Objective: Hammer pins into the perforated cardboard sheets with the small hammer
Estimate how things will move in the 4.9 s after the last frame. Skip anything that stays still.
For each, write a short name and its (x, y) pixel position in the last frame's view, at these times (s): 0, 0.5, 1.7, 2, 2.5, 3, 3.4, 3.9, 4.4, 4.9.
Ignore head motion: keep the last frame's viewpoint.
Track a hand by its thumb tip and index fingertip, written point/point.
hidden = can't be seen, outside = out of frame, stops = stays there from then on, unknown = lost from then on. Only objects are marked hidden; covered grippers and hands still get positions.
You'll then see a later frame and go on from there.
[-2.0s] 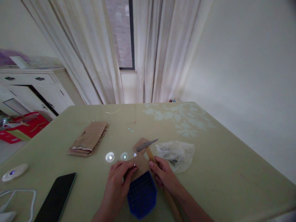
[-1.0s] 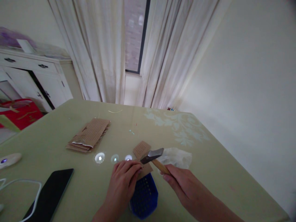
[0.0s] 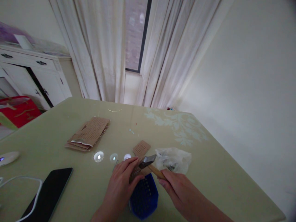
small wooden-handled hammer: (158, 173) (163, 165) (157, 171) (157, 172) (157, 172) (163, 167) (163, 167) (166, 166) (161, 171) (160, 172)
left hand: (137, 173)/(139, 160) (128, 164)/(130, 157) (136, 166)/(134, 166) (138, 167)/(137, 167) (138, 167)/(138, 166) (139, 167)/(142, 167) (140, 167)/(143, 169) (140, 168)/(144, 168) (140, 170)/(144, 169) (140, 173)/(141, 161)
right hand: (157, 179)/(160, 187) (158, 162)/(156, 168) (151, 165)/(150, 168) (150, 166)/(150, 169) (150, 166)/(150, 170) (163, 172)/(164, 180) (165, 173)/(167, 180) (165, 174)/(166, 181) (163, 177)/(165, 185) (160, 179)/(161, 186)

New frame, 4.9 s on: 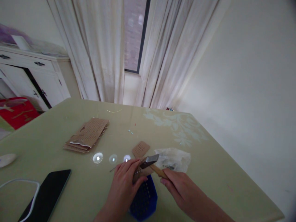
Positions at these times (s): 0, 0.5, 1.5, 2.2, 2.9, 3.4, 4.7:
small wooden-handled hammer: (160, 172) (163, 164) (155, 170) (155, 170) (161, 169) (165, 169) (162, 164)
left hand: (140, 174)/(141, 161) (123, 162)/(123, 160) (138, 166)/(137, 167) (140, 167)/(141, 166) (141, 169)/(144, 170) (142, 170)/(146, 170) (126, 160)/(127, 157)
right hand: (159, 180)/(161, 187) (156, 154)/(157, 160) (146, 167)/(147, 166) (149, 164)/(147, 166) (164, 175)/(164, 182) (166, 177)/(164, 181) (158, 157)/(156, 163)

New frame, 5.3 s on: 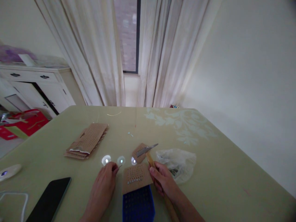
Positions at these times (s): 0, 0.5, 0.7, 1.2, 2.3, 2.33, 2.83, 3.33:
small wooden-handled hammer: (155, 171) (156, 175) (157, 175) (160, 172) (159, 181) (159, 181) (157, 185) (156, 159)
small perforated cardboard sheet: (136, 177) (142, 176) (143, 176) (144, 176) (148, 178) (148, 178) (144, 177) (136, 178)
thin metal pin: (119, 166) (140, 172) (141, 172) (142, 173) hidden hidden hidden hidden
left hand: (117, 168)/(118, 169) (141, 173)/(141, 173) (141, 173)/(142, 174) (142, 175)/(145, 175) (145, 177)/(148, 179) (145, 177)/(148, 178) (145, 179)/(147, 167) (127, 166)/(129, 166)
right hand: (151, 166)/(151, 174) (148, 172)/(147, 173) (148, 172)/(147, 172) (156, 164)/(151, 169) (167, 187)/(166, 191) (167, 187)/(166, 191) (165, 191)/(164, 197) (158, 161)/(155, 155)

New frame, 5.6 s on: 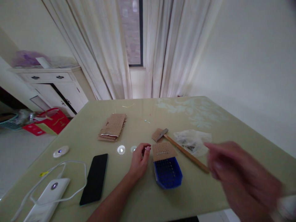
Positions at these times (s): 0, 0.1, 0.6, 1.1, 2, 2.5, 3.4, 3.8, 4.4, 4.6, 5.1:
small perforated cardboard sheet: (163, 151) (163, 151) (160, 144) (157, 135) (170, 138) (169, 139) (168, 138) (169, 136) (170, 134) (169, 134) (166, 137)
blue plastic basket: (167, 171) (167, 171) (167, 171) (156, 158) stops
left hand: (149, 147)/(151, 147) (151, 148)/(154, 147) (154, 148)/(156, 147) (149, 143)/(150, 139) (159, 138)/(162, 139) (157, 140)/(162, 139) (157, 140)/(161, 140) (161, 142)/(164, 138) (141, 130)/(140, 134) (135, 133)/(134, 135) (146, 129)/(145, 128)

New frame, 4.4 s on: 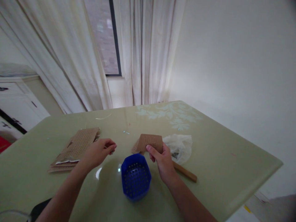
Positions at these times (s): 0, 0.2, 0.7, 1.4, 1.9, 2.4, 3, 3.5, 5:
small perforated cardboard sheet: (150, 144) (149, 144) (146, 149) (147, 151) (145, 148) (146, 145) (151, 141) (145, 144) (144, 154)
left hand: (117, 145)/(116, 150) (111, 149)/(110, 152) (123, 143)/(123, 141) (136, 152)/(138, 159) (134, 148)/(137, 151) (143, 160)/(145, 154) (116, 147)/(117, 151) (108, 148)/(109, 150) (137, 156)/(137, 162)
right hand: (148, 145)/(153, 148) (147, 146)/(151, 148) (146, 150)/(148, 149) (146, 154)/(145, 148) (146, 152)/(146, 148) (142, 155)/(147, 148) (149, 144)/(153, 144) (150, 144)/(148, 145) (149, 152)/(147, 147)

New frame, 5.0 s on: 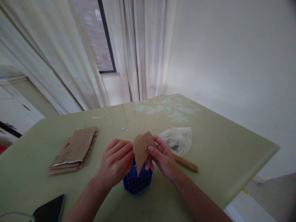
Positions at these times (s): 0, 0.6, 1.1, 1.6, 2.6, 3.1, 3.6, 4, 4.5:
small perforated cardboard sheet: (143, 150) (143, 150) (144, 147) (141, 147) (143, 140) (141, 142) (145, 138) (143, 141) (139, 148)
left hand: (136, 152)/(136, 158) (136, 157)/(134, 163) (135, 153)/(135, 157) (133, 150)/(132, 159) (122, 139)/(128, 136) (147, 161)/(150, 155) (106, 147)/(105, 152) (106, 148)/(107, 149) (128, 143)/(132, 138)
right hand: (148, 147)/(146, 143) (148, 148)/(146, 143) (149, 145)/(147, 142) (148, 145)/(147, 143) (148, 143)/(151, 141) (144, 148)/(147, 143) (149, 139)/(151, 138) (148, 140)/(149, 139) (150, 144)/(147, 141)

